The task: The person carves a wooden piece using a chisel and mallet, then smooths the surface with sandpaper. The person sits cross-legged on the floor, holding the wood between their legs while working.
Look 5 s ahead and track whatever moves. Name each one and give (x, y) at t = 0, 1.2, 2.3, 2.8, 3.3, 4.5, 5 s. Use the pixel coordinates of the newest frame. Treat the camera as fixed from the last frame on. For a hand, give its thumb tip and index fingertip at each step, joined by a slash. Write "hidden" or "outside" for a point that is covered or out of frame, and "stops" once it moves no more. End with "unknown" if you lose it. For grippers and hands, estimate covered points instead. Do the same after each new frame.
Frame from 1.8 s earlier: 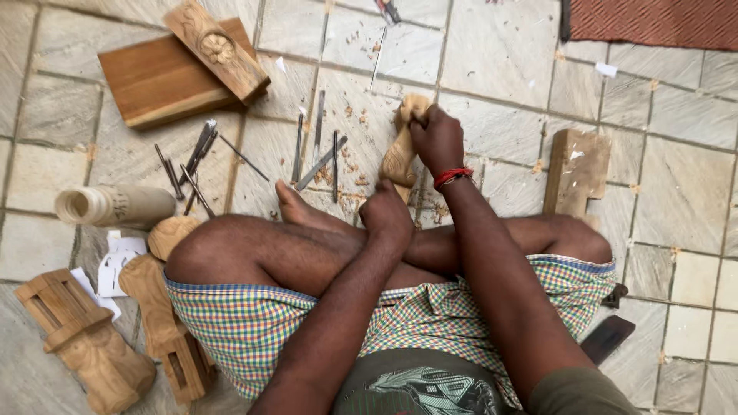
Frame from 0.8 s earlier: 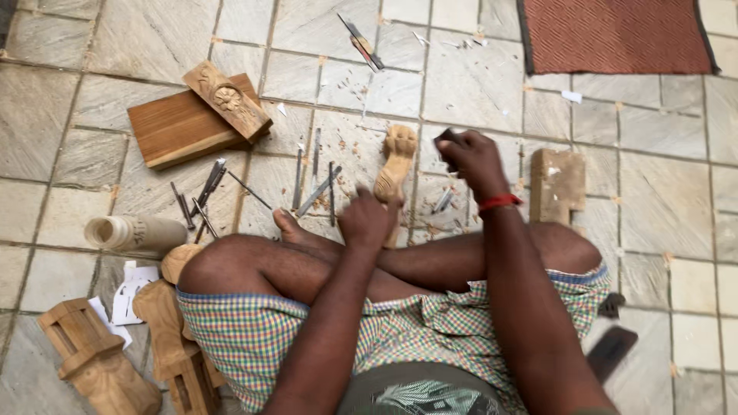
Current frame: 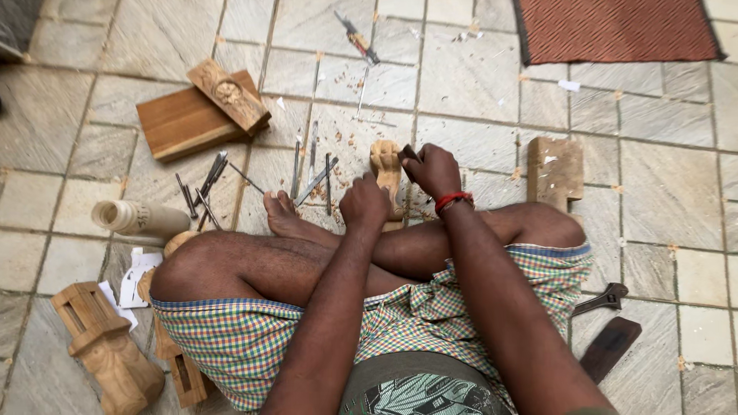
dark folded sandpaper: (409, 154) (406, 151) (401, 147) (420, 127) (418, 143) (414, 132) (403, 135)
left hand: (390, 190)/(369, 183) (373, 151)/(374, 145) (388, 151)/(397, 149) (418, 137)/(418, 133) (398, 139)/(403, 143) (405, 142)/(387, 125) (391, 135)/(391, 130)
right hand: (405, 162)/(419, 167) (398, 144)/(405, 150) (406, 144)/(411, 141) (433, 138)/(425, 135) (443, 137)/(438, 135) (441, 135)/(431, 125) (408, 152)/(412, 133)

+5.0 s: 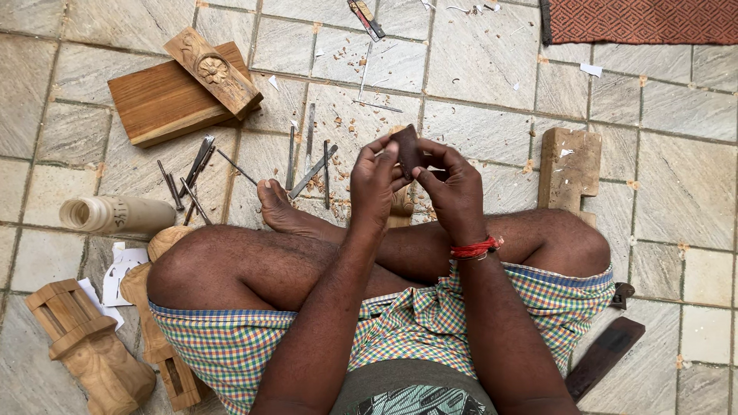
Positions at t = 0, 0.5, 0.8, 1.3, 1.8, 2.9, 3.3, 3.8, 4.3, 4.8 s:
carved wooden paw-shaped leg: (401, 198) (401, 198) (401, 198) (393, 161) (398, 164) (401, 154) (399, 146) (400, 154) (395, 161) (399, 165)
dark folded sandpaper: (407, 150) (419, 149) (462, 147) (409, 167) (413, 172) (404, 177) (402, 177) (400, 178) (404, 159) (412, 161)
left hand: (395, 150)/(394, 141) (419, 168)/(420, 165) (384, 163)/(380, 157) (400, 189)/(387, 196) (409, 211)/(394, 181) (413, 214)/(400, 189) (413, 214)/(399, 193) (409, 210)/(395, 180) (407, 210)/(391, 179) (405, 215)/(394, 183)
right hand: (413, 171)/(418, 148) (439, 156)/(438, 146) (458, 143)/(460, 131) (412, 181)/(405, 177) (412, 177)/(405, 174) (397, 178)/(395, 171) (397, 177)/(397, 171) (399, 176)/(395, 168) (411, 173)/(407, 170) (416, 172)/(408, 170)

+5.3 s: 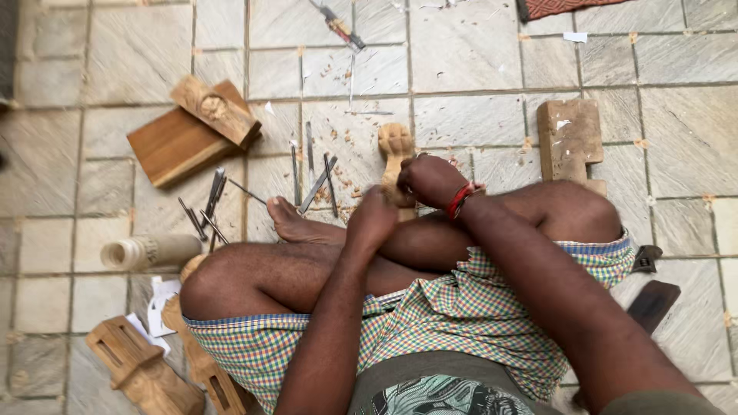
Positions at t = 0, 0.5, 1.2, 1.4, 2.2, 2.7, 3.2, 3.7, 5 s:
carved wooden paw-shaped leg: (394, 171) (377, 176) (419, 153) (380, 142) (339, 148) (338, 137) (329, 138) (326, 146) (347, 151)
dark folded sandpaper: (406, 176) (469, 103) (474, 151) (477, 169) (414, 174) (369, 169) (359, 187) (359, 189) (369, 185)
left hand: (391, 204)/(383, 189) (395, 209)/(366, 209) (368, 197)/(368, 132) (317, 161)/(277, 137) (297, 134)/(339, 119) (306, 133)/(348, 124) (297, 134)/(349, 124) (298, 141)/(343, 128) (313, 118)/(362, 126)
right hand: (405, 182)/(403, 183) (469, 105)/(463, 99) (474, 144)/(461, 120) (442, 189)/(443, 153) (416, 167)/(410, 156) (378, 161)/(378, 165) (358, 168)/(367, 171) (359, 158)/(373, 170) (380, 152)/(378, 153)

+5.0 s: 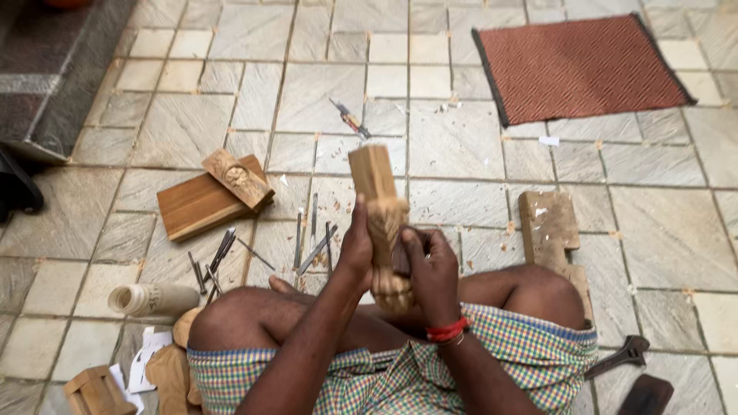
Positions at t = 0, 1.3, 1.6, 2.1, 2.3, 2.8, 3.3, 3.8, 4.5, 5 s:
carved wooden paw-shaped leg: (384, 225) (397, 226) (401, 227) (397, 228) (394, 234) (390, 236) (386, 228) (382, 235) (379, 235) (408, 273)
dark folded sandpaper: (402, 254) (418, 225) (426, 221) (425, 215) (430, 223) (428, 225) (421, 239) (415, 253) (431, 232) (422, 237)
left hand: (357, 197)/(397, 205) (377, 208)/(405, 213) (383, 214)/(406, 218) (378, 220)/(407, 225) (376, 219)/(402, 220) (373, 219)/(402, 220) (371, 215)/(401, 216) (367, 219)/(399, 219) (390, 250)/(371, 232) (428, 296)/(393, 284)
right hand: (412, 225)/(410, 227) (417, 221)/(418, 220) (418, 219)/(423, 219) (417, 221)/(426, 228) (415, 214)/(424, 220) (415, 215)/(423, 221) (416, 224)/(427, 230) (407, 223)/(420, 226) (427, 231)/(428, 228) (419, 240)/(421, 236)

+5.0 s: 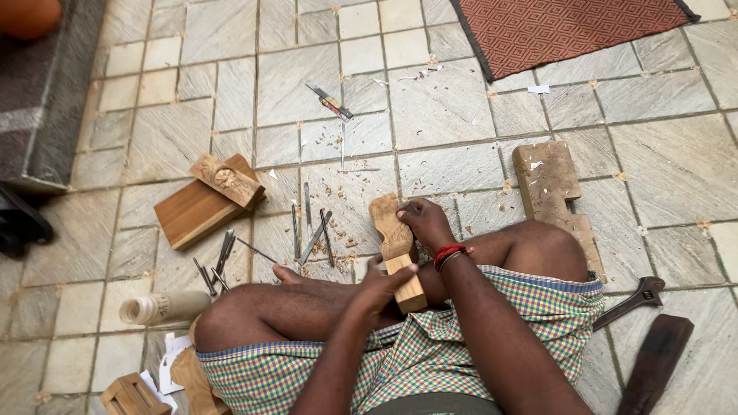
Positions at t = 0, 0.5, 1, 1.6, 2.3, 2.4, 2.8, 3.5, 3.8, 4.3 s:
carved wooden paw-shaped leg: (398, 248) (403, 245) (407, 242) (407, 234) (406, 243) (401, 237) (407, 250) (413, 253) stops
dark folded sandpaper: (404, 211) (421, 236) (418, 233) (414, 231) (412, 239) (409, 215) (414, 230) hidden hidden hidden
bunch of long steel chisels: (311, 232) (311, 232) (311, 232) (311, 232) (311, 232) (311, 232) (311, 232) (328, 221) (319, 216) (281, 210)
bunch of short shiny chisels: (433, 206) (433, 206) (433, 206) (433, 206) (433, 206) (435, 209) (443, 217) (455, 229) hidden hidden
left hand: (412, 271)/(380, 262) (426, 257)/(381, 238) (432, 259)/(385, 237) (433, 254)/(393, 234) (433, 262)/(393, 242) (432, 267)/(394, 244) (434, 270)/(394, 244) (353, 232)/(331, 234) (333, 236)/(322, 240) (293, 230)/(287, 236)
right hand: (400, 215)/(403, 210) (415, 233)/(427, 224) (403, 225)/(415, 220) (402, 220)/(418, 212) (400, 230)/(417, 222) (403, 230)/(418, 226) (408, 222)/(424, 220) (450, 222)/(475, 219) (455, 217)/(473, 219) (382, 173)/(389, 174)

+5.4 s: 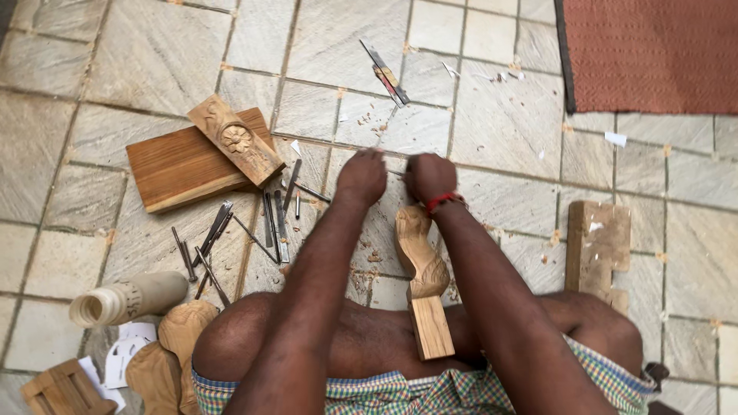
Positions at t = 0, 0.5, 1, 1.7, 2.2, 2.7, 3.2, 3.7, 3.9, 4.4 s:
carved wooden paw-shaped leg: (424, 280) (424, 280) (414, 264) (408, 257) (406, 257) (406, 256) (406, 260) (406, 257) (407, 256) (406, 276)
dark folded sandpaper: hidden (452, 190) (452, 274) (442, 277) (439, 260) (438, 268) (454, 248) (445, 270) (444, 246) (441, 256)
left hand: (384, 166)/(379, 160) (387, 249)/(366, 251) (442, 296)/(407, 261) (411, 266)/(401, 255) (413, 271)/(408, 264) (412, 270)/(409, 267) (410, 270)/(407, 263) (411, 269)/(398, 260) (412, 273)/(396, 262) (380, 260)/(405, 257)
right hand: (409, 175)/(411, 174) (450, 168)/(433, 178) (451, 266)/(450, 259) (439, 258)/(439, 261) (440, 257)/(441, 261) (443, 257)/(442, 264) (455, 238)/(450, 250) (438, 256)/(449, 262) (437, 250)/(453, 253) (435, 245)/(447, 245)

